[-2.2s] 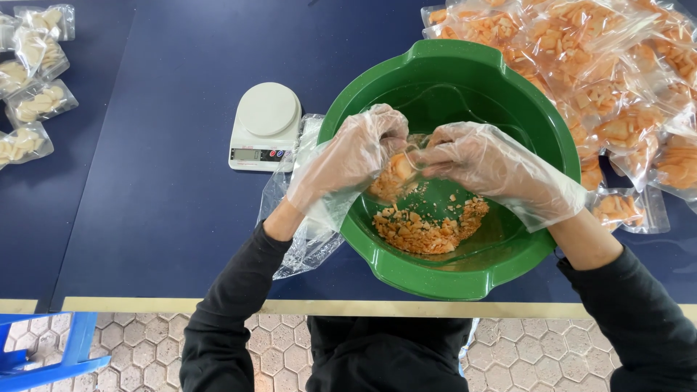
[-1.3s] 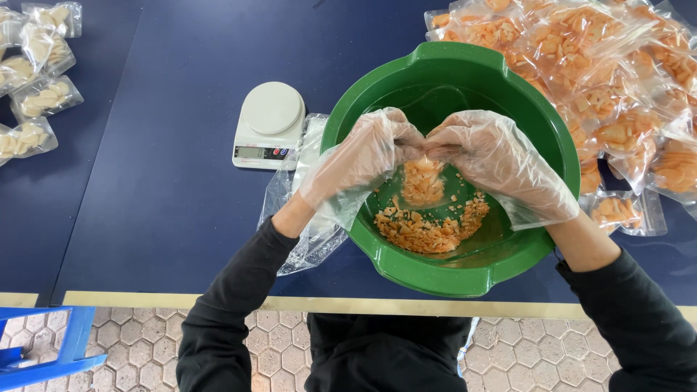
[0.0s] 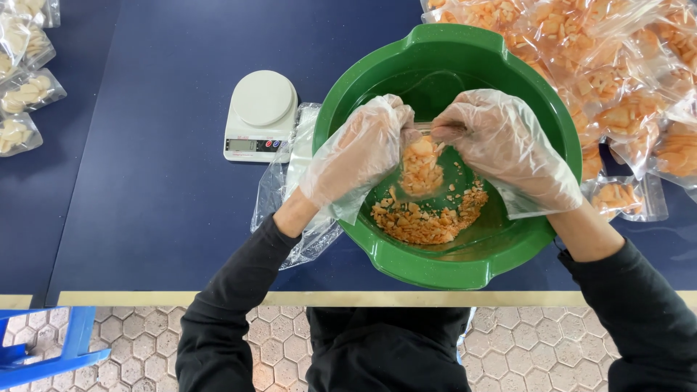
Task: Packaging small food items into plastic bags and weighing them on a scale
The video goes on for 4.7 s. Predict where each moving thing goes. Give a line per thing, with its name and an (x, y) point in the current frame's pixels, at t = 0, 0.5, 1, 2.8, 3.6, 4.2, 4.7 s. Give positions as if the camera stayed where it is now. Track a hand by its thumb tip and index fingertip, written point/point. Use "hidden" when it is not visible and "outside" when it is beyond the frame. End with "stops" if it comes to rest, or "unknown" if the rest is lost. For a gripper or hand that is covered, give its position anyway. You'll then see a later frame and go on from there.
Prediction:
clear bag filled with orange chips: (420, 164) (414, 177) (430, 169) outside hidden hidden hidden
left hand: (412, 124)/(396, 141) (415, 136)/(411, 131) (403, 153)/(421, 135) (278, 241)/(288, 234) (329, 217)/(321, 203) (329, 185)/(309, 161) (333, 182)/(315, 156)
right hand: (435, 128)/(437, 130) (427, 139)/(435, 140) (436, 144)/(442, 144) outside/(589, 2) (428, 164)/(424, 162) stops

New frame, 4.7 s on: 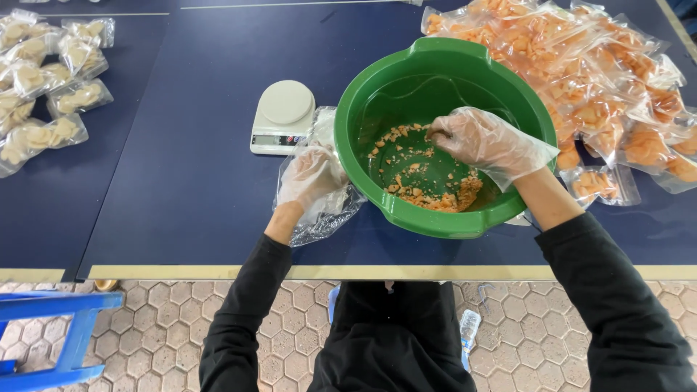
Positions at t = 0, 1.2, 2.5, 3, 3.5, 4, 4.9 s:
green plastic basin: (445, 138) (439, 177) stops
left hand: (347, 173)/(330, 151) (327, 151)/(333, 136) (337, 142)/(321, 139) (332, 154)/(322, 134) (304, 169)/(304, 169) (325, 180)/(326, 158) (312, 171)/(313, 165)
right hand: (434, 137)/(433, 139) (449, 141)/(449, 150) (440, 147)/(438, 152) stops

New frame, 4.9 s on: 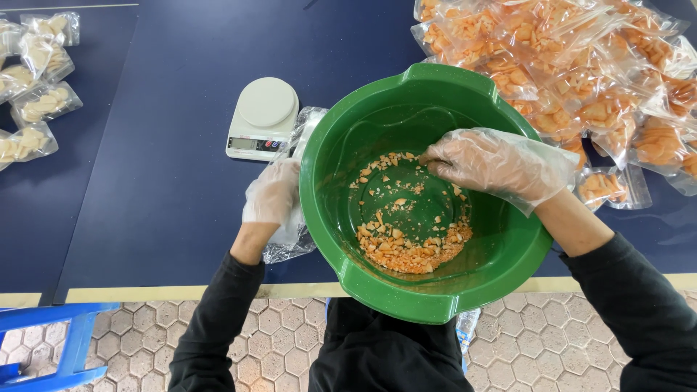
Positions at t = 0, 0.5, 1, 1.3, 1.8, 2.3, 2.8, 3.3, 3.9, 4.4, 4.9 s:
small clear zip bag: hidden (261, 212) (400, 165) (418, 163) (425, 152) (423, 174) (419, 176) (420, 179) (426, 177) stops
left hand: (294, 180)/(295, 172) (246, 235)/(239, 234) (382, 156)/(360, 167) (399, 196)/(409, 143) (462, 206)/(442, 121) (459, 214)/(434, 153) (453, 219)/(435, 128) (452, 223)/(435, 130) (453, 205)/(437, 130) (453, 212)/(436, 130) (453, 212)/(439, 136)
right hand: (432, 159)/(432, 166) (431, 164)/(421, 156) (454, 154)/(431, 134) (449, 153)/(444, 156) (451, 132)/(446, 128) (439, 151)/(430, 170) (438, 153)/(434, 168) (438, 158)/(435, 165) (438, 157)/(429, 161) (441, 156)/(433, 156) (442, 151)/(437, 165)

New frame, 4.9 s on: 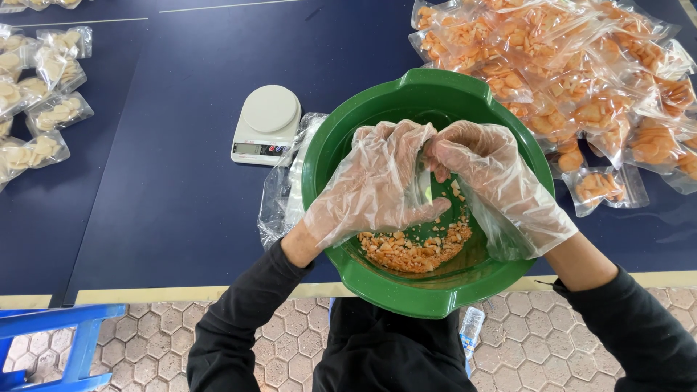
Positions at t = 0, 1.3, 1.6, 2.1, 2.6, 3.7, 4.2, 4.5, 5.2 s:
small clear zip bag: (423, 177) (423, 172) (419, 147) (449, 86) (430, 69) (458, 79) (461, 89) (468, 87) (449, 86)
left hand: (448, 205)/(433, 134) (436, 198)/(427, 156) (458, 203)/(432, 102) (421, 141)/(407, 152) (417, 153)/(403, 155) (421, 122)/(404, 132) (409, 130)/(398, 132) (414, 126)/(398, 137) (409, 115)/(392, 122)
right hand: (436, 146)/(432, 161) (425, 179)/(423, 178) (422, 184)/(428, 171) (414, 152)/(417, 146) (407, 151)/(420, 148) (428, 139)/(426, 124) (410, 145)/(425, 146) stops

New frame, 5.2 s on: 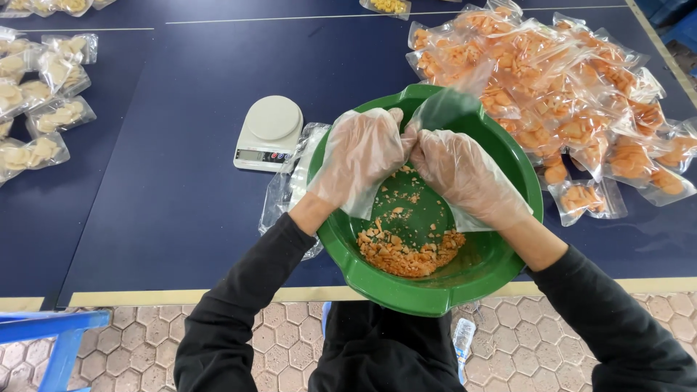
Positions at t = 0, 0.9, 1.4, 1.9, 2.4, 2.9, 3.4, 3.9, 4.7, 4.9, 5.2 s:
small clear zip bag: (450, 100) (399, 92) (382, 97) (411, 121) (382, 126) (391, 144) (391, 147) (393, 154) (413, 161) (413, 161) (410, 153)
handful of orange chip pieces: hidden hidden hidden hidden hidden hidden (398, 252) (409, 248) (439, 131) (434, 136) (427, 135)
left hand: (413, 125)/(396, 132) (382, 146)/(377, 124) (440, 137)/(430, 83) (433, 152)/(432, 89) (410, 135)/(393, 91) (412, 163)/(400, 119) (410, 167)/(395, 114) (412, 170)/(402, 127) (432, 173)/(415, 147) (429, 170)/(414, 151) (429, 163)/(407, 146)
right hand: (412, 151)/(428, 157) (433, 127)/(420, 126) (408, 142)/(400, 134) (410, 125)/(415, 142) (441, 129)/(440, 132) (395, 206)/(398, 202) (404, 241)/(377, 259) (421, 240)/(407, 242) (421, 136)/(425, 146) (419, 145)/(431, 156) (413, 153)/(414, 156)

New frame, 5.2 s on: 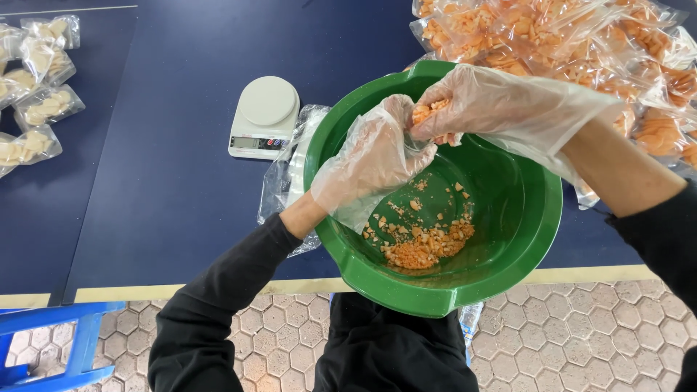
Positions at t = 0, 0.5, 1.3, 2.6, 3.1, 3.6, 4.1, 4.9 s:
small clear zip bag: (412, 136) (412, 133) (414, 135) (399, 121) (408, 127) (407, 129) (408, 141) (417, 147)
handful of orange chip pieces: (430, 115) (414, 115) (415, 129) (396, 118) (406, 125) (406, 135) (407, 150) hidden
handful of orange chip pieces: hidden hidden hidden hidden hidden hidden (428, 232) (426, 135)
left hand: (433, 147)/(408, 128) (429, 145)/(411, 112) (429, 145)/(415, 106) (375, 91)/(410, 107) (421, 132)/(401, 116) (431, 132)/(407, 107) (428, 145)/(410, 115) (430, 161)/(416, 140)
right hand: (415, 137)/(416, 140) (414, 116)/(409, 129) (417, 124)/(408, 127) (404, 106)/(408, 117) (409, 110)/(401, 111) (422, 255)/(414, 217) (431, 246)/(429, 246) (416, 140)/(413, 146)

